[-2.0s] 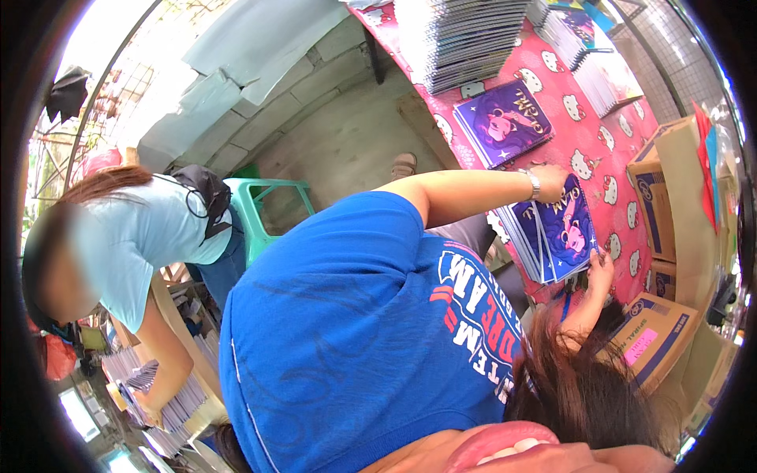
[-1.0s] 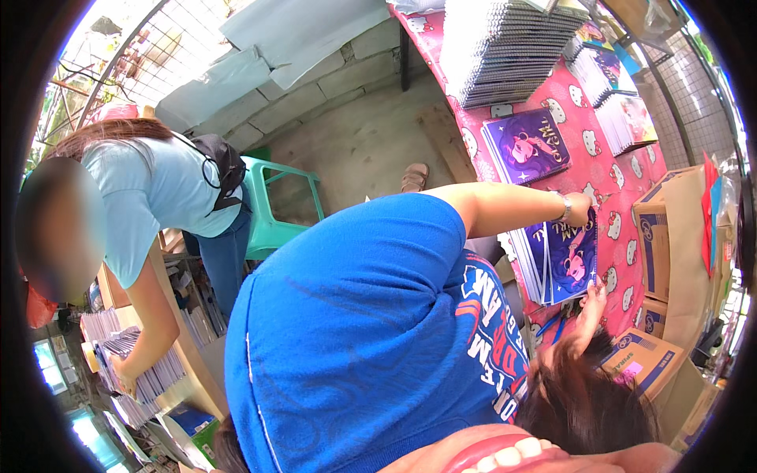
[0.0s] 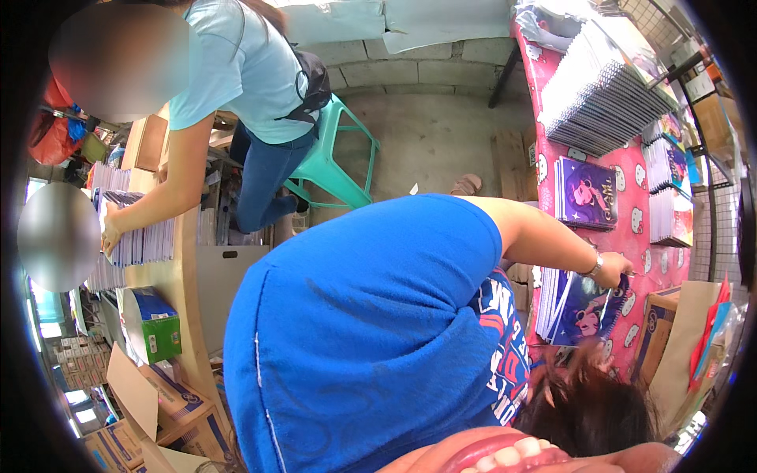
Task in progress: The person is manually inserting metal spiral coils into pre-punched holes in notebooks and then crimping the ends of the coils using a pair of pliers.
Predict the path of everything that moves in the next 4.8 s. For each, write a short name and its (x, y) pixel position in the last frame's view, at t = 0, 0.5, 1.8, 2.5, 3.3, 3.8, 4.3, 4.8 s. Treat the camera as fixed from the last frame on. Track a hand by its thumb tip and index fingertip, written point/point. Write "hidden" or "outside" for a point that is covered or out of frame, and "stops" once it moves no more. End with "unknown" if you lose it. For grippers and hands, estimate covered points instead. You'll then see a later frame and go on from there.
purple Glam Girl notebook: (590, 310) (604, 307) (590, 312) (579, 331) (602, 316) (598, 325) (607, 310) (610, 303)
left hand: (616, 285)/(627, 276) (613, 276)/(628, 261) (604, 279)/(611, 277) (587, 269)/(605, 267) (609, 272)/(630, 261) (607, 328)/(620, 336) (602, 331)/(609, 338) (593, 334)/(606, 340)
right hand: (601, 342)/(599, 342) (614, 342)/(616, 340) (596, 341)/(598, 339) (584, 360)/(589, 359) (594, 332)/(603, 343) (582, 328)/(591, 342) (587, 368)/(596, 361) (591, 364)/(602, 353)

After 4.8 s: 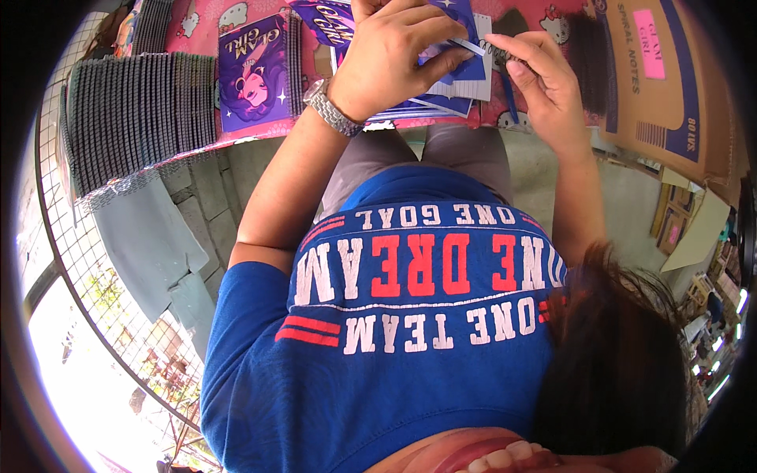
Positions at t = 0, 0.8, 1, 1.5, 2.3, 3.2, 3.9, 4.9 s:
purple Glam Girl notebook: (390, 33) (384, 30) (376, 31) (370, 34) (423, 46) (419, 47) (414, 43) (437, 57)
metal spiral coil: (500, 54) (501, 66) (501, 66) (519, 140) (517, 112) (526, 107) (491, 70) (482, 80)
gray-green rubber pad: (511, 24) (511, 24) (511, 24) (511, 41) (510, 67) (483, 51) (465, 27) (501, 34)
left hand: (452, 55)/(464, 31) (453, 51)/(474, 38) (451, 56)/(478, 43) (445, 73)/(456, 52) (452, 71)/(452, 45) (450, 70)/(459, 36) (409, 43)/(409, 8) (426, 59)/(417, 26)
right hand: (512, 60)/(491, 37) (501, 68)/(490, 40) (492, 75)/(490, 45) (495, 31)/(483, 20) (544, 87)/(482, 60) (524, 77)/(471, 37) (482, 35)/(439, 13) (505, 35)/(441, 8)

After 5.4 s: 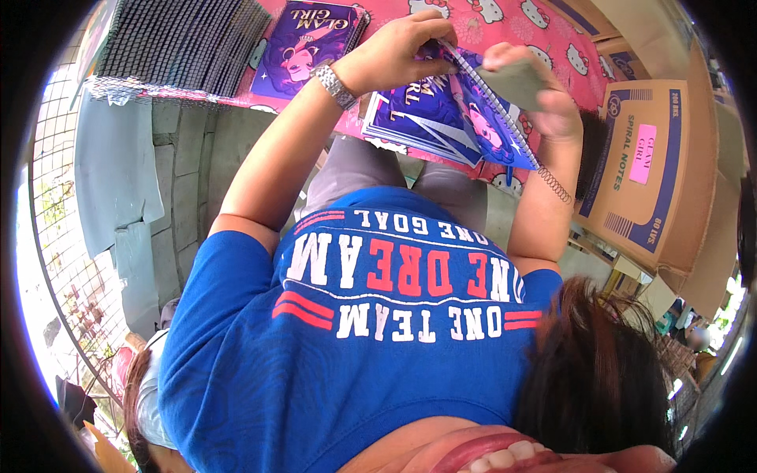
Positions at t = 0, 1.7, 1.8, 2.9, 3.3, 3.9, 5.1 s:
purple Glam Girl notebook: (485, 109) (481, 74) (484, 73) (472, 58) (308, 49) stops
purple Glam Girl notebook: (432, 104) (432, 104) (432, 104) (432, 104) (432, 104) (486, 101) (510, 91)
metal spiral coil: (505, 121) (494, 49) (494, 48) (471, 29) (349, 59) stops
blue-handled pliers: (511, 174) (511, 174) (511, 174) (472, 130) (529, 138) hidden (539, 167)
gray-green rubber pad: (516, 84) hidden hidden (548, 111) stops
left hand: (445, 70)/(452, 46) (453, 49)/(432, 50) (452, 46)/(430, 51) (397, 51)/(400, 41) (256, 75)/(248, 67) (314, 48)/(311, 32) (494, 93)/(517, 66)
right hand: (539, 97)/(495, 57) (515, 51)/(528, 34) (538, 62)/(544, 50) (477, 143)/(481, 104) (516, 136)/(534, 130) (510, 111)/(519, 116) (476, 105)/(488, 92)

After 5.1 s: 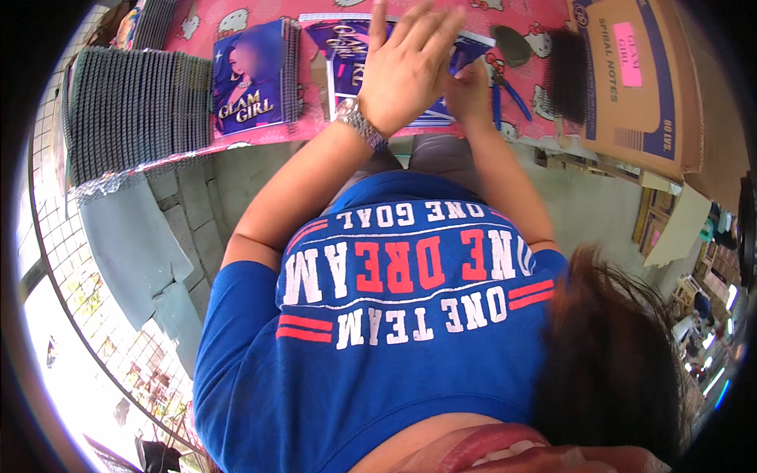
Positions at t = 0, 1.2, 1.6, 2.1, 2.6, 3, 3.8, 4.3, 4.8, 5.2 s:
purple Glam Girl notebook: (396, 45) (375, 57) (368, 47) (371, 46) (370, 46) (388, 55) (357, 66) (379, 76) (393, 88) (390, 85)
metal spiral coil: hidden (485, 74) (480, 75) (489, 68) (491, 108) (491, 144) (497, 123) (481, 105) (486, 103) (479, 93)
gray-green rubber pad: (512, 45) (512, 45) (512, 45) (512, 45) (504, 48) (482, 81) (469, 74) (485, 59) (465, 60) (473, 50)
left hand: (437, 46)/(444, 9) (451, 73)/(454, 56) (454, 68)/(459, 51) (453, 78)/(463, 63) (438, 83)/(432, 59) (443, 100)/(440, 74) (445, 98)/(441, 60) (409, 67)/(411, 37) (426, 73)/(422, 41) (420, 67)/(414, 33)
right hand: (433, 64)/(440, 47) (485, 78)/(484, 63) (481, 85)/(478, 62) (487, 74)/(481, 50) (498, 58)/(507, 36) (497, 101)/(466, 69) (499, 100)/(456, 62) (510, 76)/(456, 41) (491, 73)/(457, 41) (469, 56)/(434, 32)

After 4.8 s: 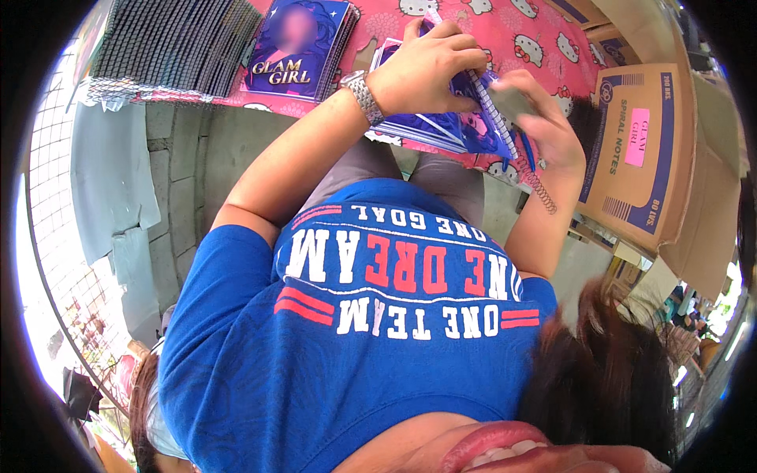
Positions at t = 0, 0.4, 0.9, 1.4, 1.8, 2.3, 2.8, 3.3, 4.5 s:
purple Glam Girl notebook: (475, 104) (476, 100) (482, 103) (489, 93) (485, 61) (492, 65) (481, 56) (292, 36) (298, 44)
purple Glam Girl notebook: (426, 116) (426, 116) (426, 116) (426, 116) (426, 116) (426, 116) (426, 116) (426, 116) (474, 75)
metal spiral coil: (513, 144) (509, 133) (499, 108) (502, 84) (495, 39) (498, 40) (486, 36) (330, 51) (337, 51)
blue-handled pliers: (520, 148) (520, 148) (520, 148) (520, 148) (513, 141) (462, 88) (465, 111) (520, 133) (525, 145)
gray-green rubber pad: (512, 103) (521, 96) (480, 58) (502, 50) (538, 97) stops
left hand: (467, 101)/(476, 73) (464, 94)/(473, 63) (447, 67)/(449, 43) (452, 58)/(449, 38) (444, 35)/(436, 34) (439, 41)/(435, 35) (429, 52)/(431, 42) outside (417, 59)/(393, 14)
right hand: (529, 120)/(506, 84) (513, 100)/(489, 68) (519, 77)/(487, 41) (504, 62)/(508, 49) (507, 147)/(532, 135) (445, 112)/(475, 69) (463, 104)/(443, 80) (509, 137)/(529, 124) (467, 97)/(492, 83)

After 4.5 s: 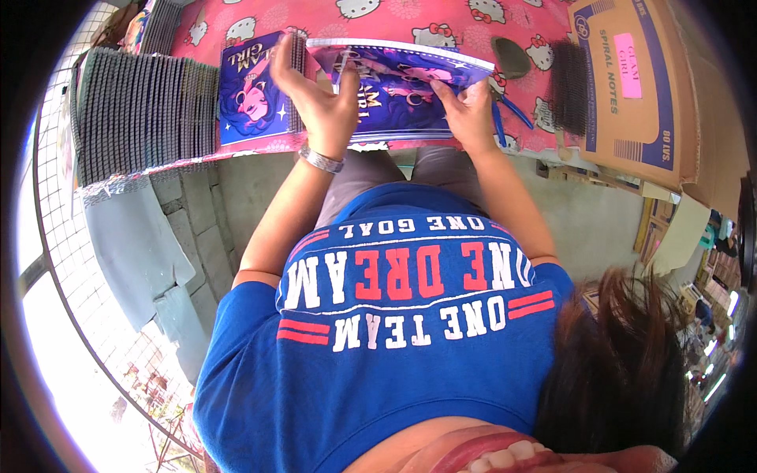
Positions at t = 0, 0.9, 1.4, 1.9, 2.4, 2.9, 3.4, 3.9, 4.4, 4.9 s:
purple Glam Girl notebook: (400, 69) (376, 63) (368, 72) (356, 82) (365, 68) (374, 65) (383, 76) (373, 78) (411, 91) (422, 109)
metal spiral coil: hidden hidden (490, 92) (495, 101) (500, 132) (507, 157) (497, 153) (494, 146) (507, 129) (494, 126)
gray-green rubber pad: (511, 57) (511, 57) (511, 57) (511, 57) (511, 58) (493, 63) (505, 105) (471, 88) (514, 80) (472, 79)
left hand: (362, 66)/(317, 34) (444, 86)/(446, 70) (454, 92)/(456, 77) (459, 99)/(474, 87) (463, 107)/(465, 93) (443, 97)/(437, 71) (437, 110)/(437, 80) (444, 111)/(436, 77) (426, 81)/(435, 51) (434, 97)/(435, 66)
right hand: (433, 81)/(452, 57) (508, 80)/(499, 55) (498, 100)/(493, 87) (500, 106)/(496, 83) (504, 73)/(502, 50) (493, 69)/(481, 53) (487, 98)/(460, 85) (521, 93)/(466, 78) (510, 77)/(463, 54) (531, 90)/(470, 66)

